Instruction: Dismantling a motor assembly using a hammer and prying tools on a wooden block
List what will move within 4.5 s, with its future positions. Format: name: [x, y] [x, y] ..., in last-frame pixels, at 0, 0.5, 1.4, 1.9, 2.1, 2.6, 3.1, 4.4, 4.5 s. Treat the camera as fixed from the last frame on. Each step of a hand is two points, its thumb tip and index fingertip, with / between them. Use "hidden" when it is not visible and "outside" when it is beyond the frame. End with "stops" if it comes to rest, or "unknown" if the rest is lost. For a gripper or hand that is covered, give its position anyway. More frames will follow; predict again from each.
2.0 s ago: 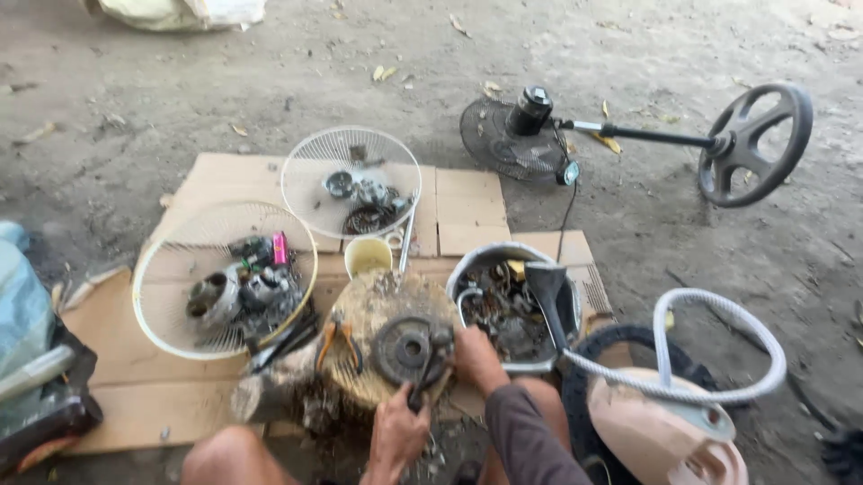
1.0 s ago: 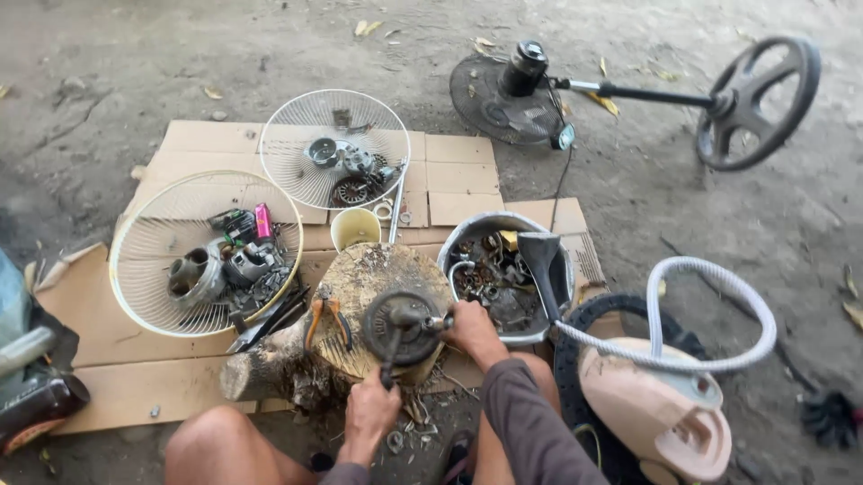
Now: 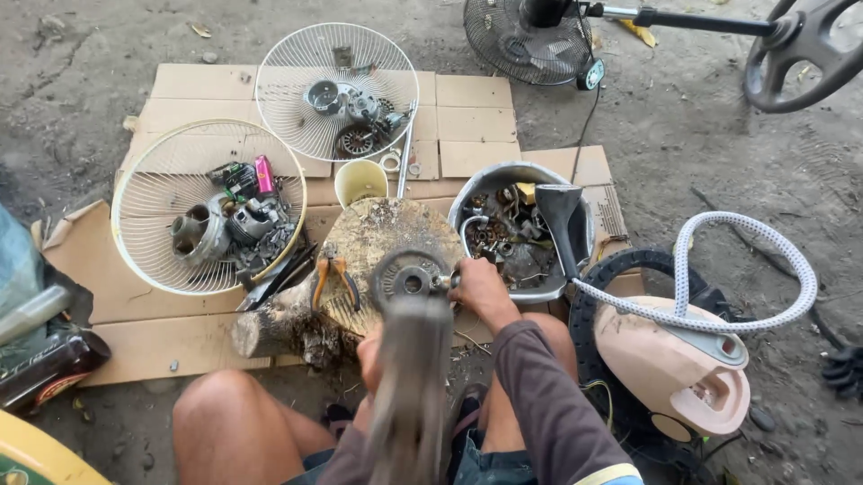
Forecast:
hammer with black handle: [409, 397] [395, 299] [393, 330] stops
orange-handled pliers: [333, 275] [333, 275] [341, 293] [414, 313] [428, 328] [439, 346] [437, 347] [421, 322] [414, 320]
small metal shaft fitting: [446, 282] [457, 281] [488, 287] [460, 289] [468, 282] [467, 274] [463, 282] [470, 273] [471, 279]
left hand: [434, 344]/[430, 335] [406, 333]/[385, 321] [357, 290]/[359, 310] [416, 337]/[422, 339] [433, 349]/[440, 348] [438, 376]/[453, 375] [434, 373]/[445, 376] [427, 360]/[436, 349] [430, 352]/[435, 338]
right hand: [453, 297]/[461, 284] [455, 307]/[460, 289] [503, 256]/[488, 259] [484, 254]/[463, 273] [482, 255]/[465, 267] [469, 259]/[462, 259] [461, 264]/[451, 264] [478, 256]/[459, 258] [478, 257]/[459, 262]

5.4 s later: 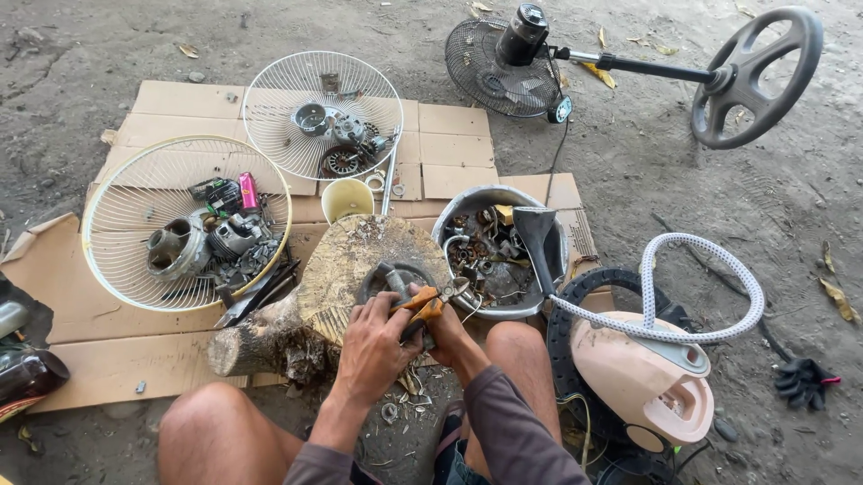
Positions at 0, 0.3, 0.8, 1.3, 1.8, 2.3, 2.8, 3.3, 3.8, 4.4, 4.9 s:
orange-handled pliers: [425, 304] [418, 301] [418, 308] [390, 300] [422, 346] [417, 347] [419, 346] [426, 355] [415, 339] [424, 339] [423, 340]
small metal shaft fitting: [403, 290] [403, 281] [431, 272] [455, 276] [455, 273] [445, 276] [443, 274] [465, 270] stops
left hand: [417, 330]/[409, 309] [420, 330]/[403, 315] [426, 337]/[419, 315] [403, 340]/[406, 340] [411, 381]/[427, 375] [409, 381]/[425, 379] [417, 375]/[424, 383] [422, 391]/[425, 393] [414, 384]/[412, 355] [423, 382]/[443, 363] [419, 381]/[438, 365]
right hand: [416, 287]/[402, 304] [417, 297]/[407, 303] [433, 277]/[426, 267] [466, 262]/[448, 262] [467, 261]/[448, 263] [456, 265]/[437, 267] [454, 264]/[434, 270] [480, 255]/[460, 258] [492, 259]/[458, 262] [504, 263]/[466, 267] [497, 264]/[458, 271]

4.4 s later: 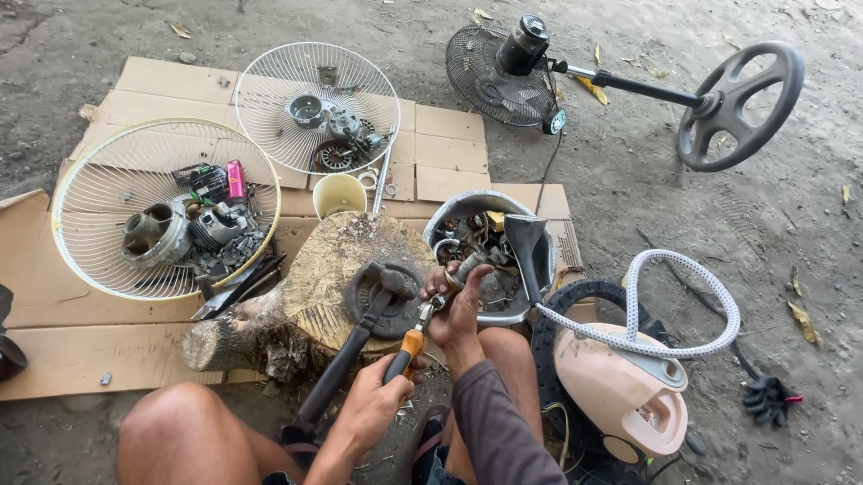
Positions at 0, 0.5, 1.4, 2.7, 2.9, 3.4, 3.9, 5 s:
orange-handled pliers: [411, 344] [410, 344] [402, 345] [397, 326] [394, 327] [394, 334] [394, 328] [398, 338]
small metal shaft fitting: [454, 282] [451, 281] [439, 281] [439, 287] [435, 291] [428, 290] [430, 287] [452, 279]
left hand: [408, 386]/[428, 368] [404, 385]/[423, 370] [400, 377]/[405, 381] [365, 356]/[392, 324] [362, 356]/[391, 324] [370, 349]/[371, 350] [367, 355]/[377, 336] [399, 372]/[404, 350]
right hand: [494, 272]/[455, 274] [487, 272]/[448, 278] [466, 271]/[432, 277] [458, 259]/[432, 281] [447, 260]/[427, 287] [432, 267]/[421, 295] [440, 264]/[423, 294] [478, 259]/[452, 268]

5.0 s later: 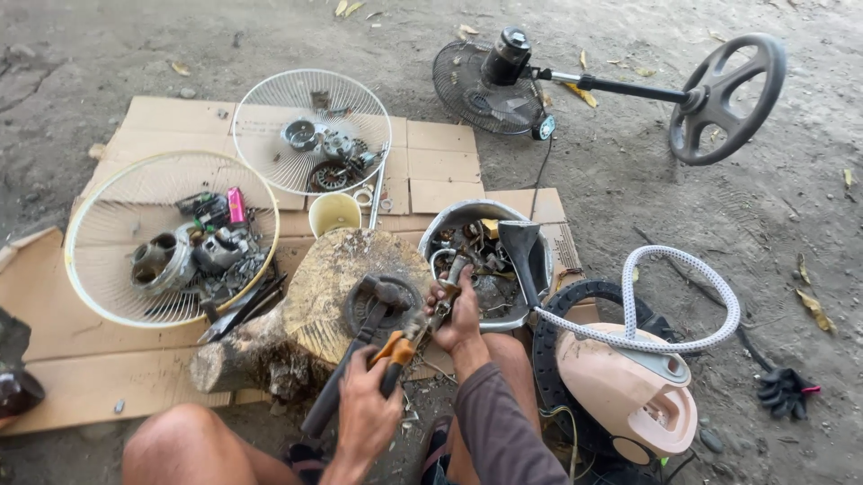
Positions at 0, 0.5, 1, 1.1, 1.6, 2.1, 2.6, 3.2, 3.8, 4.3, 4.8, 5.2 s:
orange-handled pliers: [398, 350] [415, 364] [443, 386] [410, 344] [391, 343] [385, 344] [385, 344] [392, 357] [398, 360] [382, 339] [388, 340] [389, 342]
small metal shaft fitting: [449, 290] [440, 290] [448, 285] [443, 292] [431, 298] [419, 306] [418, 307] [422, 308] [431, 299] stops
right hand: [474, 268]/[448, 279] [469, 265]/[439, 279] [467, 268]/[439, 279] [467, 270]/[440, 281] [453, 276]/[429, 290] [433, 279]/[414, 299] [426, 282]/[412, 310] [441, 278]/[418, 297] [457, 278]/[430, 291] stops

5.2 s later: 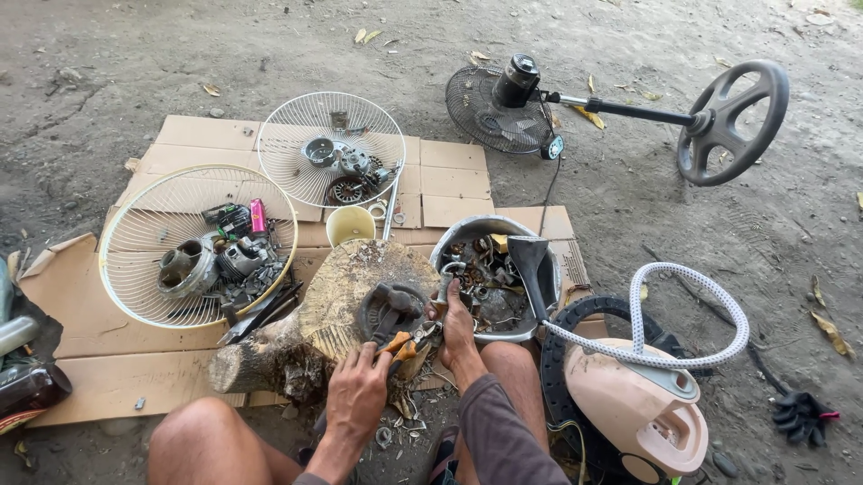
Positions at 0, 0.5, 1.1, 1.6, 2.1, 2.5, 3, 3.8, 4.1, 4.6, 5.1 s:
orange-handled pliers: [401, 346] [388, 344] [397, 342] [398, 347] [411, 357] [432, 381] [409, 362] [424, 361] stops
small metal shaft fitting: [440, 304] [447, 304] [435, 305] [432, 304] [439, 303] [466, 294] [469, 296] [463, 304] stops
left hand: [376, 367]/[383, 352] [386, 374]/[382, 359] [363, 374]/[385, 342] [367, 376]/[378, 359] [402, 395]/[414, 395] [415, 422]/[423, 426] [398, 402]/[409, 371] [412, 409]/[435, 388] [414, 409]/[436, 387] [415, 409]/[434, 392] [413, 410]/[427, 397]
right hand: [462, 282]/[435, 299] [472, 282]/[445, 290] [455, 280]/[431, 304] [444, 284]/[428, 308] [463, 284]/[437, 295] [497, 279]/[471, 286] [501, 274]/[473, 280] [502, 280]/[457, 299] [501, 280]/[456, 300] [495, 283]/[454, 303] [493, 281]/[452, 303]

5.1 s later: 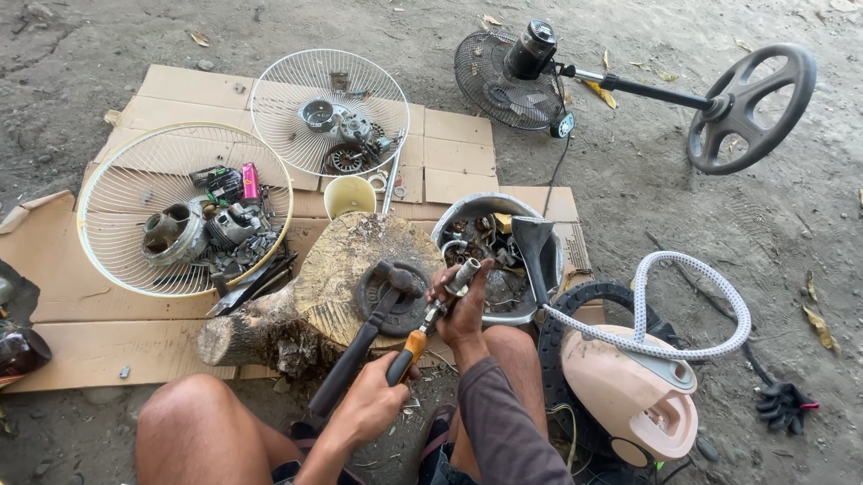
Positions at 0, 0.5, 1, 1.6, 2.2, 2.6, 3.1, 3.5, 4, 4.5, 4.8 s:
orange-handled pliers: [414, 345] [411, 345] [403, 335] [404, 321] [396, 338] [385, 331] [367, 304] [356, 308] [345, 311] stops
flat-bladed knife: [231, 299] [231, 299] [231, 299] [231, 299] [231, 299] [231, 299] [231, 299] [231, 299] [240, 286] [245, 279] [264, 281]
left hand: [401, 394]/[416, 381] [400, 383]/[409, 381] [386, 372]/[393, 350] [377, 351]/[395, 324] [384, 378]/[393, 358] [380, 371]/[381, 354] [368, 327]/[364, 331] [361, 332]/[348, 323] [248, 298]/[244, 305] [220, 316]/[207, 330] [233, 315]/[236, 323]
right hand: [493, 265]/[447, 286] [491, 264]/[447, 282] [505, 264]/[465, 267] [488, 261]/[450, 274] [500, 264]/[460, 273] [500, 264]/[461, 272] [489, 261]/[456, 267] [466, 259]/[447, 267] [468, 260]/[448, 267] [480, 250]/[457, 255] [483, 258]/[464, 262]

